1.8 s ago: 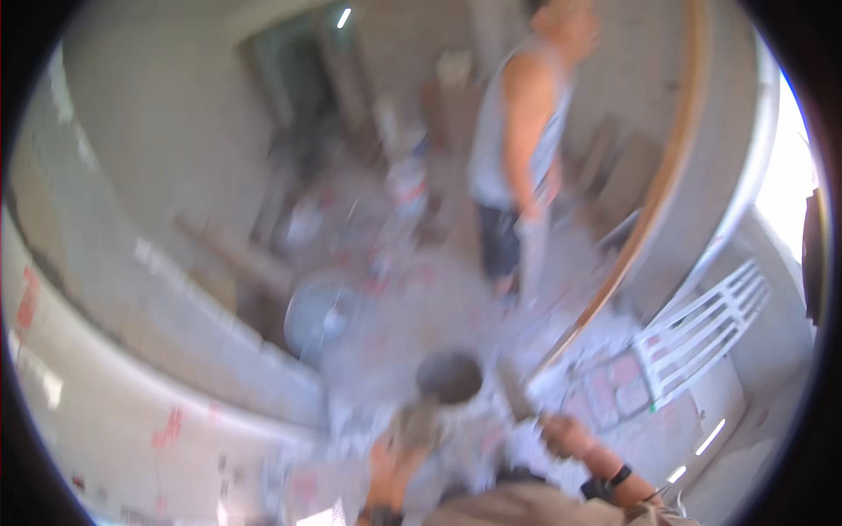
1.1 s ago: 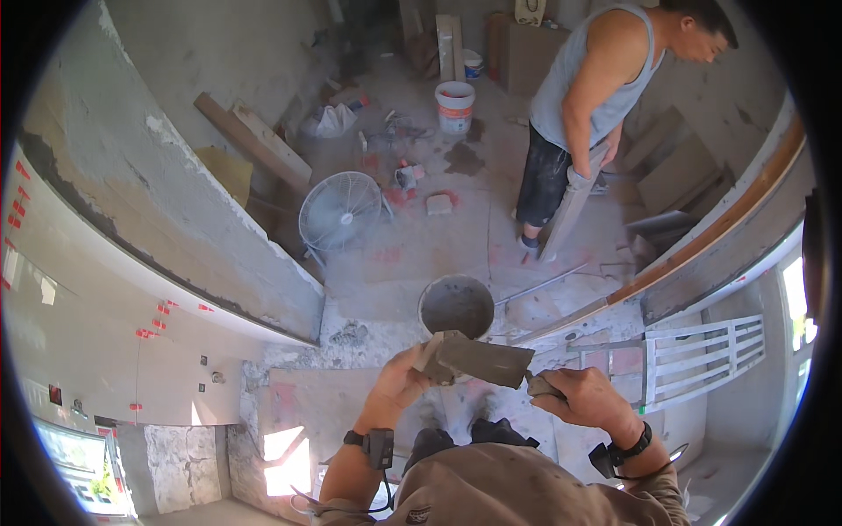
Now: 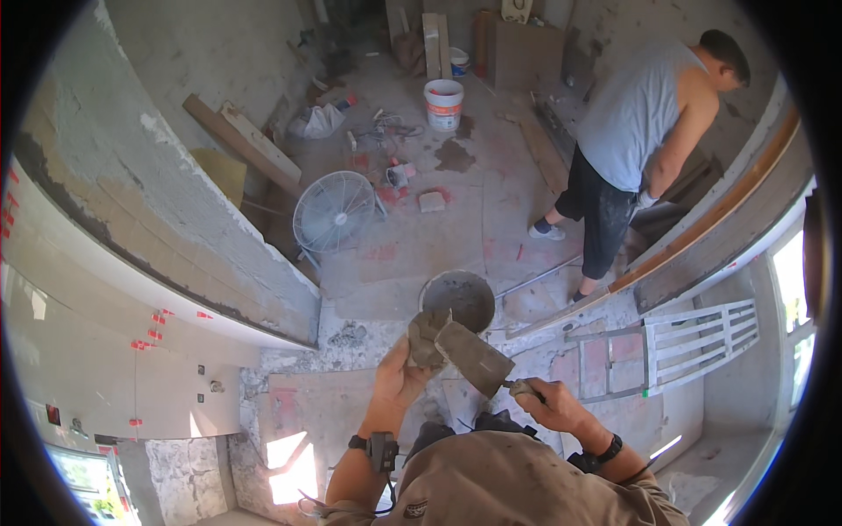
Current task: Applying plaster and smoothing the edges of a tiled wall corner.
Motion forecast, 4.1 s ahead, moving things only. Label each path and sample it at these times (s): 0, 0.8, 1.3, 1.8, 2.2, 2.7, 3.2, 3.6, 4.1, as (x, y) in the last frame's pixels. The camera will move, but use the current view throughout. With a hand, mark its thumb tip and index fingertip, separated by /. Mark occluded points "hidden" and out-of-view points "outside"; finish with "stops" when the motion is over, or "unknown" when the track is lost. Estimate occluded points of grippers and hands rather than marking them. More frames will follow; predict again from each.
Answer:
metal trowel: (482, 364) (479, 350) (476, 353) (483, 348) (488, 372) (500, 350) (487, 389) (508, 375) (508, 310)
small tile piece coated with mortar: (426, 341) (408, 329) (420, 349) (437, 360) (424, 351) (431, 361) (429, 357) (403, 352) (389, 383)
left hand: (405, 336)/(426, 320) (384, 332)/(393, 316) (396, 343)/(409, 332) (414, 354)/(425, 345) (401, 344)/(420, 333) (403, 350)/(419, 341) (406, 353)/(428, 342) (374, 346)/(401, 333) (363, 388)/(389, 368)
right hand: (520, 397)/(523, 391) (508, 386)/(518, 378) (506, 383)/(513, 379) (510, 370)/(519, 386) (518, 395)/(524, 404) (526, 384)/(535, 381) (523, 413)/(523, 408) (538, 396)/(540, 415) (512, 348)/(519, 354)

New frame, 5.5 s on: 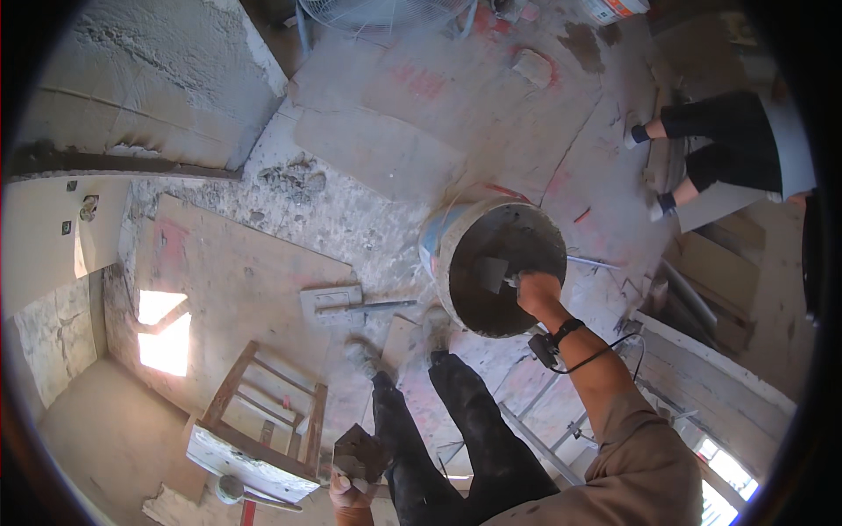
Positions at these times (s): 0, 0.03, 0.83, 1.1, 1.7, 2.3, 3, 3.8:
metal trowel: (495, 275) (494, 275) (506, 286) (502, 296) (83, 432) hidden hidden hidden
small tile piece coated with mortar: (359, 455) (361, 454) (381, 460) (363, 484) (178, 510) hidden hidden hidden
left hand: (345, 481)/(353, 436) (346, 480)/(354, 436) (364, 487)/(371, 443) (348, 511)/(355, 461) outside/(171, 491) unknown
right hand: (525, 288)/(525, 283) (524, 288)/(524, 283) (522, 295)/(528, 279) (523, 315)/(527, 300) (117, 466)/(95, 448) unknown

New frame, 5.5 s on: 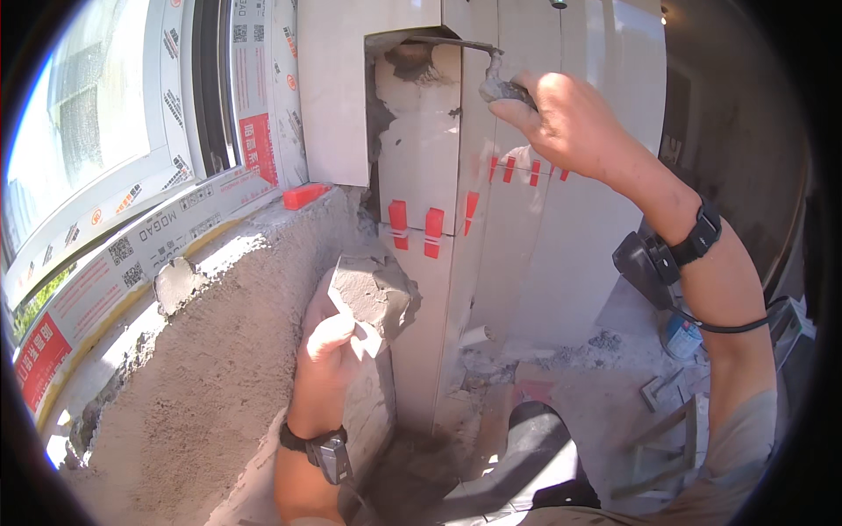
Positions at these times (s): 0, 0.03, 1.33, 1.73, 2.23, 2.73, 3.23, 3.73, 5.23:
metal trowel: (467, 47) (466, 48) (505, 84) (521, 93) (482, 118) (485, 60) (522, 96) (525, 161) (517, 58)
small tile piece coated with mortar: (372, 297) (375, 293) (420, 230) (429, 236) (411, 241) (407, 240) (401, 242) (415, 257) (409, 249)
left hand: (349, 317)/(366, 260) (350, 309)/(368, 256) (394, 231)/(415, 210) (401, 240)/(427, 217) (383, 247)/(408, 218) (371, 246)/(398, 214) (368, 247)/(394, 217) (387, 260)/(411, 229) (379, 259)/(403, 218)
right hand: (505, 105)/(531, 100) (504, 105)/(527, 97) (521, 157)/(545, 132) (535, 179)/(555, 150) (536, 185)/(559, 179) (512, 130)/(531, 121) (522, 173)/(544, 151) (558, 250)/(571, 218) (561, 129)/(575, 113)

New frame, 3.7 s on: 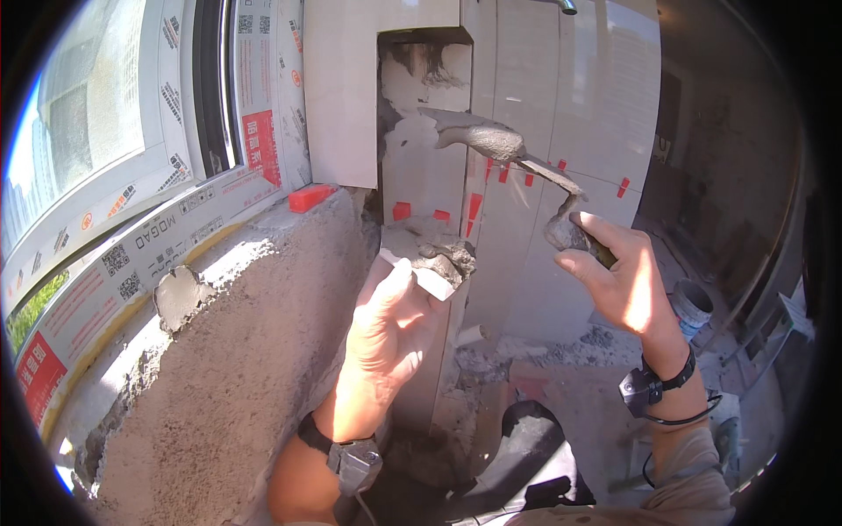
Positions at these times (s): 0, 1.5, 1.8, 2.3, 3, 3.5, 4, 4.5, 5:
metal trowel: (533, 164) (525, 63) (554, 118) (500, 63) (480, 91) (493, 119) (482, 74) (514, 84) (500, 133)
small tile piece coated with mortar: (428, 260) (423, 253) (420, 250) (415, 251) (396, 241) (393, 235) stops
left hand: (401, 264)/(421, 232) (395, 264)/(414, 221) (390, 263)/(409, 224) (385, 260)/(406, 220) (357, 252)/(383, 212) (350, 251)/(382, 202) (354, 250)/(379, 207) stops
right hand: (566, 252)/(576, 220) (568, 134)/(580, 118) (570, 205)/(580, 183) (529, 139)/(551, 144) (455, 158)/(469, 150) (458, 184)/(466, 176) (491, 150)/(503, 165) (503, 160)/(510, 144) (504, 214)/(502, 200)

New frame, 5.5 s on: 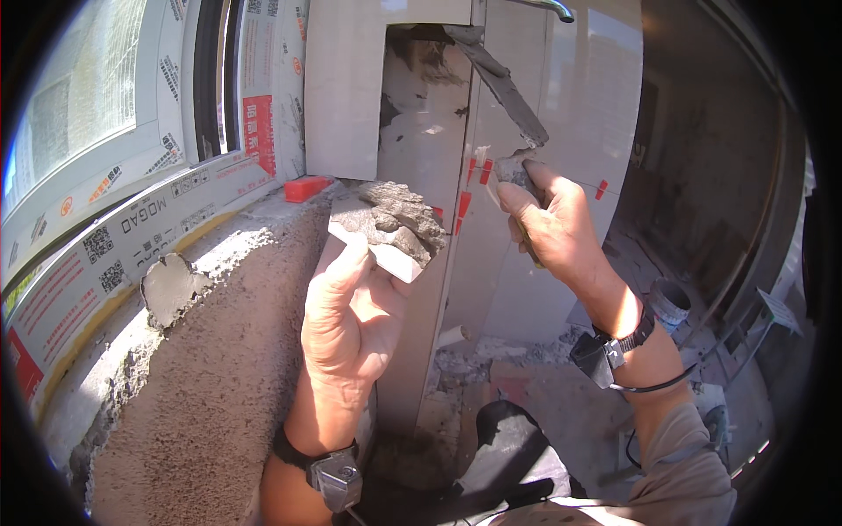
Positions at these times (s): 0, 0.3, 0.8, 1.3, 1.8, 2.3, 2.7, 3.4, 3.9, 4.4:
metal trowel: (514, 105) (490, 121) (498, 61) (469, 88) (499, 117) (509, 110) (484, 101) (477, 102) (509, 149) (519, 102)
left hand: (349, 246)/(369, 203) (354, 246)/(374, 205) (346, 245)/(372, 201) (337, 245)/(365, 197) (337, 250)/(365, 199) (339, 246)/(365, 196) (344, 247)/(370, 199) (342, 233)/(369, 186) (342, 248)/(362, 196) (343, 245)/(369, 195)
right hand: (500, 187)/(497, 180) (491, 193)/(489, 200) (510, 123)/(511, 133) (446, 144)/(457, 133) (485, 180)/(485, 188) (488, 175)/(482, 174) (492, 181)/(493, 162) (473, 181)/(473, 163) (511, 227)/(509, 220) (510, 174)/(508, 184)

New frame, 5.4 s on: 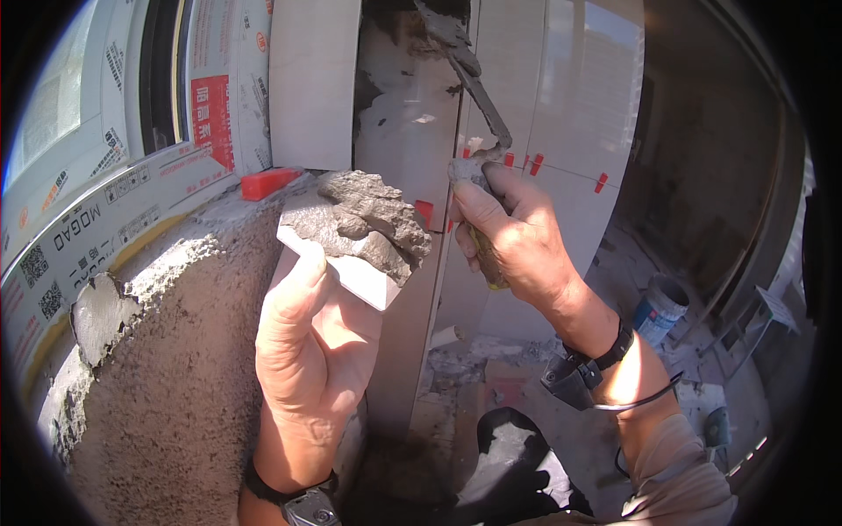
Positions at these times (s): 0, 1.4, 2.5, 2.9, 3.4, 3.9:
metal trowel: (483, 103) (498, 298) (475, 392) (474, 410) (470, 406) (492, 398)
small tile piece coated with mortar: (353, 237) (404, 344) (362, 383) (373, 394) (404, 412) (399, 408)
left hand: (294, 255)/(332, 195) (382, 373)/(381, 327) (391, 399)/(316, 381) (407, 410)/(327, 385) (389, 426)/(386, 400) (381, 429)/(382, 404)
right hand: (463, 177)/(458, 195) (565, 366)/(543, 345) (540, 397)/(533, 415) (533, 402)/(534, 424) (524, 391)/(529, 413) (541, 412)/(539, 423)

